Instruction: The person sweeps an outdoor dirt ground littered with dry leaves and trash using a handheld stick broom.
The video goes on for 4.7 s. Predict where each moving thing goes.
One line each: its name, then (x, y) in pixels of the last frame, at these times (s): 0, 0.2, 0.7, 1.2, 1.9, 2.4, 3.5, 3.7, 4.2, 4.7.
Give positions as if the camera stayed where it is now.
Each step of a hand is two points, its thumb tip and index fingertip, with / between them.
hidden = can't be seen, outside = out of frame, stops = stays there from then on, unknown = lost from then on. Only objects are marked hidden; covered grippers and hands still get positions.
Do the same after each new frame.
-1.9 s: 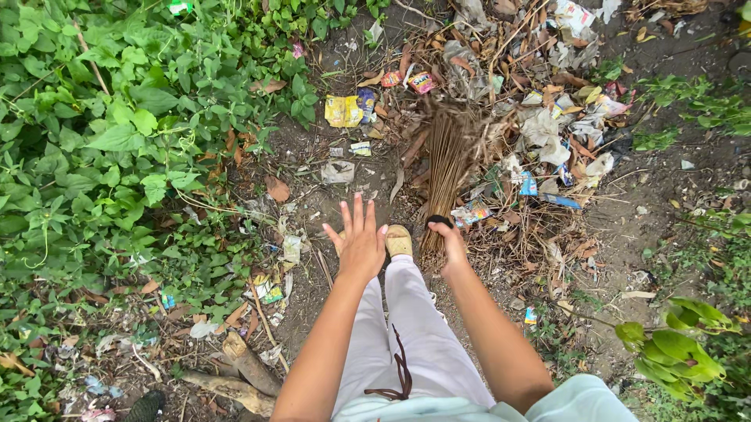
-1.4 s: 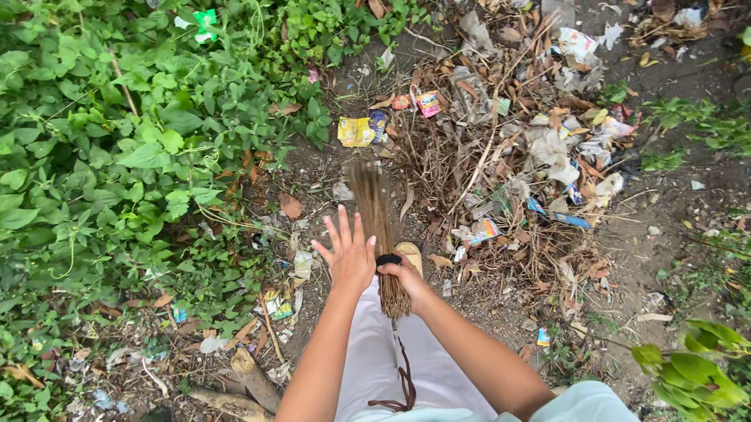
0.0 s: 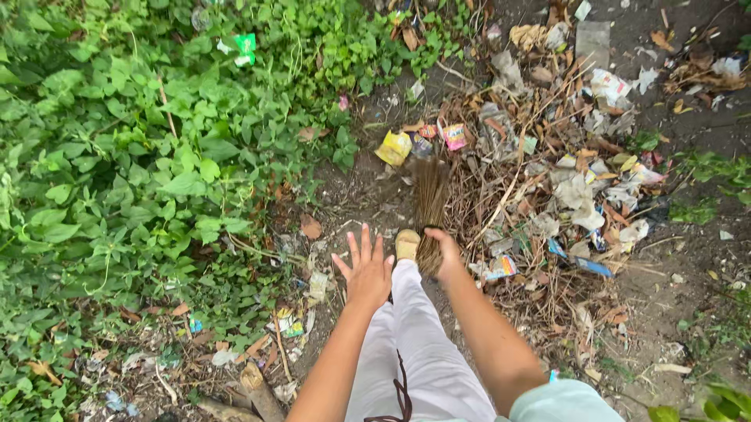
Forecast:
stick broom: (431, 215) (441, 210) (394, 193) (466, 178) (411, 170) (447, 155) (503, 145) (502, 150) (477, 104) (452, 120)
yellow wrapper: (393, 148) (397, 142) (397, 142) (440, 114) (440, 106) (481, 69) stops
purple and yellow wrapper: (421, 144) (427, 136) (427, 136) (427, 136) (427, 136) hidden (489, 87) (500, 76) stops
left hand: (391, 258)/(377, 237) (398, 238)/(385, 216) (403, 214)/(388, 196) (429, 205)/(414, 184) (416, 184)/(401, 165) (414, 157)/(404, 135) (408, 137)/(401, 117) (412, 136)/(406, 114) (427, 130)/(421, 108) (440, 102)/(430, 81)
right hand: (427, 232)/(429, 229) (418, 250)/(437, 235) (401, 216)/(401, 218) (450, 207)/(450, 204) (417, 184)/(412, 191) (428, 180)/(445, 175) (486, 178)/(477, 181) (484, 172)/(481, 177) (451, 135)/(472, 129) (455, 139)/(449, 143)

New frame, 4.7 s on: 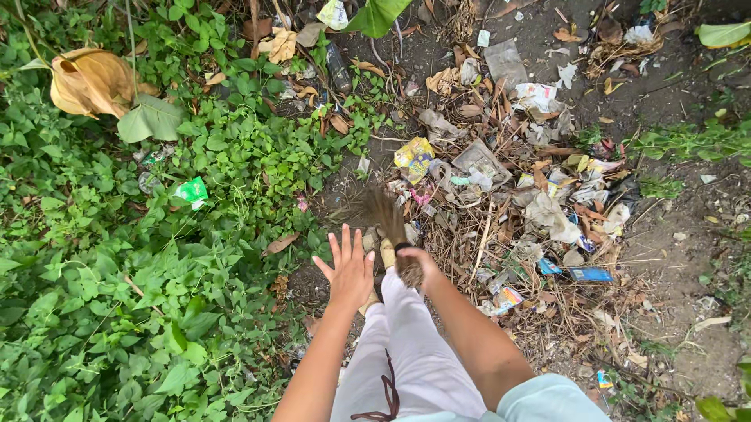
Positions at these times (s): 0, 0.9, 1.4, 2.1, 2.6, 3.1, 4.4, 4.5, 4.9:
stick broom: (394, 232) (414, 198) (416, 208) (454, 197) (411, 210) (439, 172) (345, 113) (329, 104) (296, 93)
yellow wrapper: (413, 155) (411, 127) (415, 118) (415, 118) (415, 118) (425, 118) (419, 131) stops
purple and yellow wrapper: (418, 169) (429, 147) (481, 151) (525, 155) stops
left hand: (371, 254)/(356, 232) (374, 236)/(359, 217) (370, 225)/(356, 206) (379, 220)/(363, 201) (369, 209)/(353, 192) (377, 213)/(361, 195) (316, 118)/(299, 98) (302, 105)/(286, 88) (301, 104)/(290, 92)
right hand: (403, 251)/(400, 252) (421, 222)/(418, 224) (395, 252)/(415, 233) (452, 217)/(447, 217) (398, 248)/(408, 230) (443, 186)/(434, 188) (341, 138)/(347, 139) (324, 130)/(332, 132) (306, 116)/(303, 119)

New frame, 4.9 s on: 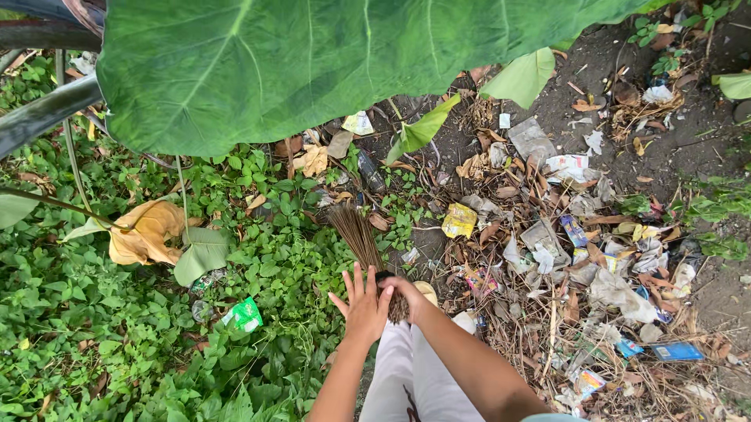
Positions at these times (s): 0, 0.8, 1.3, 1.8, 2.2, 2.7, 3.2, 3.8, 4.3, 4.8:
stick broom: (370, 258) (385, 267) (410, 266) (419, 264) (468, 251) (472, 284) (524, 267) (582, 271) (593, 237) (503, 176)
yellow wrapper: (459, 220) (459, 220) (459, 220) (459, 220) (459, 220) (459, 220) (493, 212) (547, 199) (588, 180) (588, 180)
left hand: (389, 287)/(370, 268) (380, 283)/(359, 267) (396, 283)/(377, 262) (414, 287)/(399, 264) (460, 292)/(443, 269) (487, 290)/(466, 268) (508, 299)/(487, 276) (541, 285)/(520, 260) (565, 264)/(539, 234) (517, 218)/(495, 195)
right hand: (385, 281)/(379, 280) (392, 289)/(389, 289) (412, 297)/(411, 290) (421, 292)/(417, 285) (480, 275)/(473, 274) (483, 326)/(473, 317) (523, 298)/(521, 290) (573, 298)/(566, 293) (590, 270)/(583, 261) (506, 199)/(496, 202)

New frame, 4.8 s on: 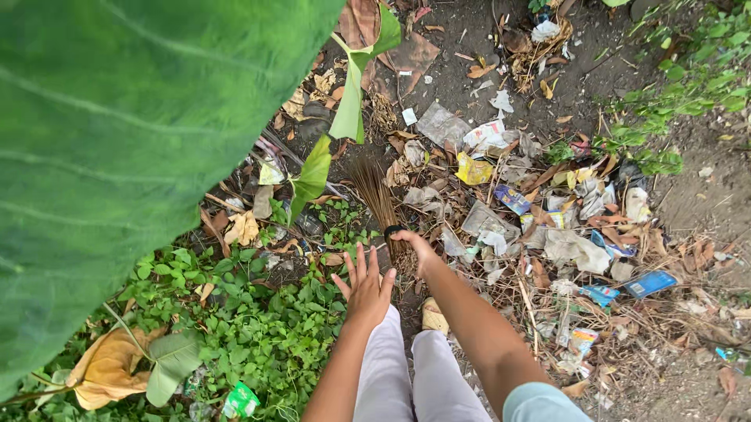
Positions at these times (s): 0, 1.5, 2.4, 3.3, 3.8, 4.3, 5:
stick broom: (385, 213) (484, 230) (435, 298) (576, 274) (442, 250) (519, 242) (465, 212)
left hand: (392, 270)/(371, 249) (425, 249)/(407, 224) (450, 265)/(431, 239) (488, 287)/(467, 255) (463, 277)/(443, 247) (423, 259)/(407, 231) (445, 230)/(429, 200)
right hand: (395, 236)/(390, 240) (477, 257)/(468, 252) (439, 299)/(428, 302) (544, 313)/(542, 305) (453, 280)/(439, 280) (490, 280)/(482, 283) (456, 250)/(448, 254)

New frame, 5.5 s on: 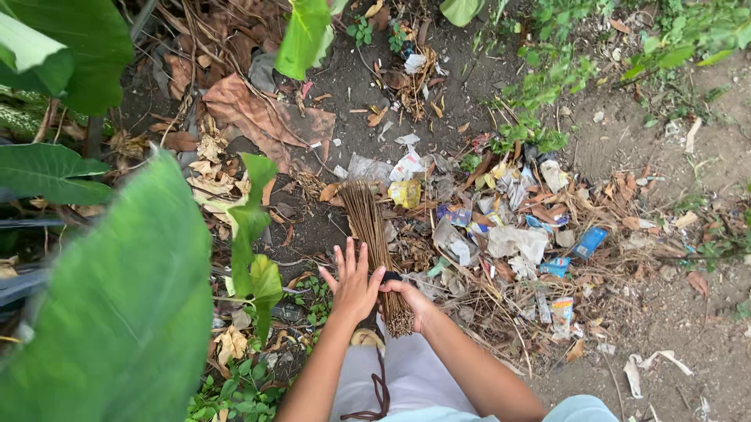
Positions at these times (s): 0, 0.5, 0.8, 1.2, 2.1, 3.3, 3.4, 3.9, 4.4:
stick broom: (375, 249) (349, 223) (300, 194) (339, 194) (352, 195) (352, 188) (335, 190) (387, 180) (332, 171)
gray rectangular plastic packet: (370, 170) (370, 170) (370, 170) (370, 170) (367, 151) (351, 105) stops
left hand: (382, 268)/(362, 244) (344, 236)/(328, 221) (323, 210)/(308, 196) (320, 201)/(307, 186) (326, 196)/(315, 181) (328, 189)/(317, 174) (328, 189)/(319, 175) (322, 185)/(312, 171) (321, 182)/(311, 169)
right hand: (383, 287)/(379, 295) (352, 257)/(349, 263) (322, 230)/(307, 240) (347, 221)/(342, 226) (349, 222)/(346, 228) (342, 223)/(338, 230) (339, 218)/(335, 226) (365, 207)/(362, 212) (333, 188)/(330, 191)

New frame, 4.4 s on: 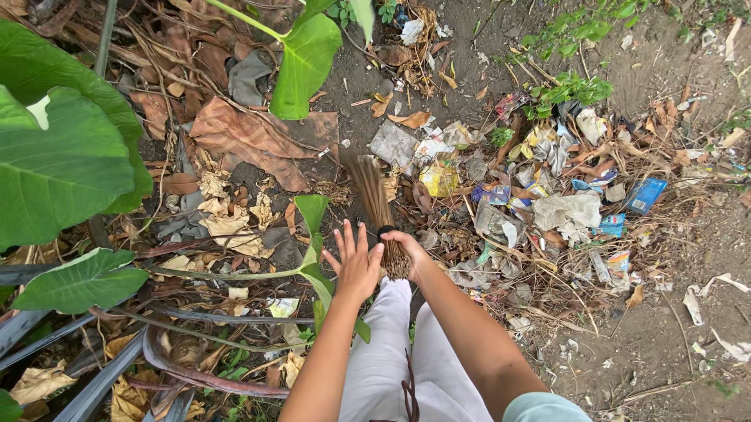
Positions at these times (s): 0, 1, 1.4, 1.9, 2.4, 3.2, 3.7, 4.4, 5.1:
stick broom: (379, 215) (419, 177) (376, 138) (443, 134) (432, 106) (427, 104) (470, 122) (458, 161) (424, 158)
gray rectangular plastic packet: (394, 145) (394, 145) (394, 145) (394, 145) (394, 145) (394, 145) (394, 145) (458, 59) (467, 59)
left hand: (380, 244)/(360, 224) (382, 216)/(364, 195) (386, 174)/(367, 157) (399, 142)/(378, 127) (404, 134)/(383, 121) (418, 121)/(397, 106) (405, 116)/(383, 103) (403, 140)/(381, 124) (399, 148)/(379, 130)
right hand: (386, 235)/(383, 238) (403, 215)/(398, 220) (383, 167)/(379, 172) (416, 165)/(409, 170) (436, 122)/(427, 131) (433, 129)/(426, 136) (437, 165)/(444, 167) (449, 186)/(445, 192) (413, 195)/(409, 203)

